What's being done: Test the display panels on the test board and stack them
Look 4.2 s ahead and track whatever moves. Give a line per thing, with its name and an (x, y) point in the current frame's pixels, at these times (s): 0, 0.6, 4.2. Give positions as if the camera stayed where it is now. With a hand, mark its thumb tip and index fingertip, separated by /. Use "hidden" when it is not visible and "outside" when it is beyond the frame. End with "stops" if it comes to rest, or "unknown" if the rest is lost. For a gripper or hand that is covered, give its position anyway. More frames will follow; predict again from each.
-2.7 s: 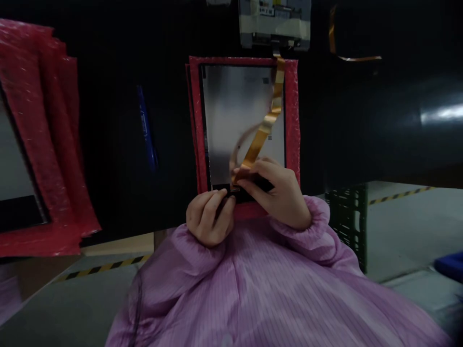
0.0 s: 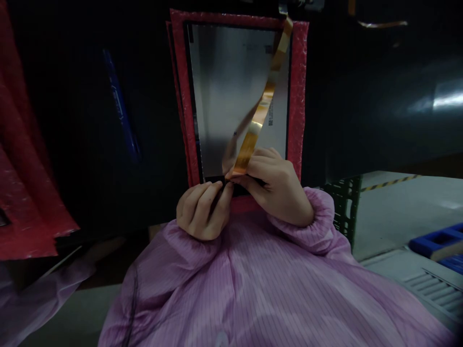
black-framed display panel: (239, 104) (239, 104) (264, 152)

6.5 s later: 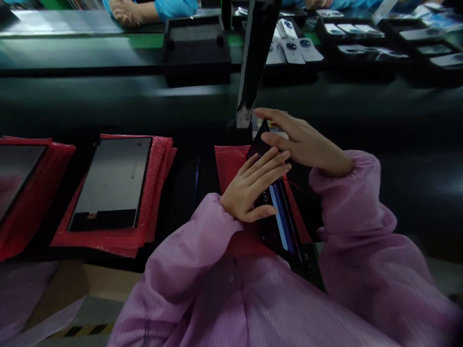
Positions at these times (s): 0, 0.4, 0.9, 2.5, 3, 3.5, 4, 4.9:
black-framed display panel: (276, 198) (275, 195) (274, 194) (273, 189) (266, 190) (282, 175) (263, 183) (258, 180)
left hand: (278, 215)/(294, 164) (238, 174)/(248, 170) (252, 184)/(265, 173) (234, 130)/(264, 141) (230, 129)/(261, 141) (205, 136)/(233, 160) (209, 151)/(234, 161) (203, 155)/(233, 155)

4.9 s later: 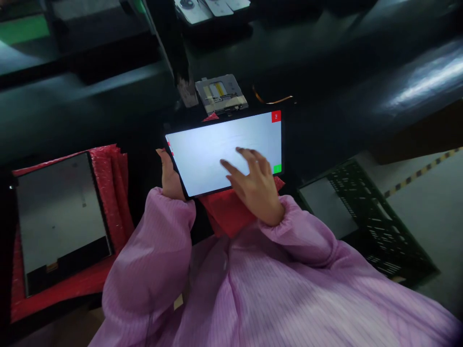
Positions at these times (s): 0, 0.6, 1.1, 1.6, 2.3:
black-framed display panel: (226, 154) (224, 154) (212, 155) (170, 131) (203, 139)
left hand: (157, 150)/(190, 137) (154, 147)/(183, 138) (120, 149)/(162, 133) unknown
right hand: (231, 176)/(220, 163) (240, 170)/(236, 146) (224, 113)/(223, 126) (216, 106)/(208, 115) (219, 46)/(212, 46)

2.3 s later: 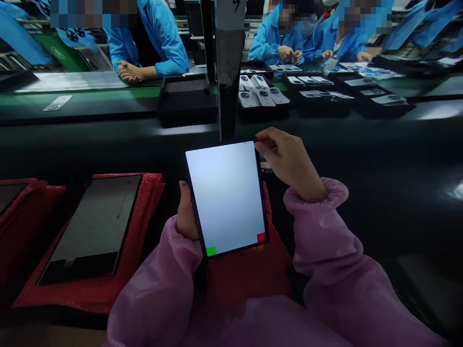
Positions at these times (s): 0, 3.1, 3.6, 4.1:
black-framed display panel: (227, 198) (219, 191) (221, 191) (224, 201)
clear protective film: hidden (231, 240) (223, 189) (221, 196)
left hand: (182, 180)/(218, 177) (168, 186)/(204, 173) (174, 182)/(211, 162) (179, 182)/(206, 162)
right hand: (258, 144)/(253, 141) (288, 249)/(276, 259) (228, 166)/(225, 166) (238, 151)/(234, 151)

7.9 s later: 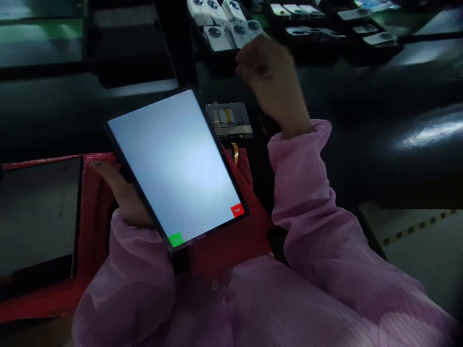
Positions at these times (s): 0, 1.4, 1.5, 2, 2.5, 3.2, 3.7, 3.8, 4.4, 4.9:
black-framed display panel: (177, 166) (172, 164) (171, 163) (172, 165) (175, 166) (174, 166) (214, 159) (219, 165) (199, 189) (188, 198)
left hand: (92, 156)/(143, 135) (82, 159)/(130, 139) (80, 159)/(129, 139) (85, 159)/(131, 135) (96, 159)/(120, 143) (96, 159)/(122, 142) (140, 149)/(174, 150) (155, 151)/(177, 151) (203, 207)/(193, 160) (192, 228)/(188, 177)
right hand: (250, 73)/(236, 66) (217, 123)/(214, 128) (217, 123)/(214, 129) (217, 124)/(214, 129) (216, 125)/(213, 129) (210, 111)/(216, 125) (213, 141)/(246, 149) (220, 146)/(255, 158) (189, 189)/(206, 192) outside/(288, 338)

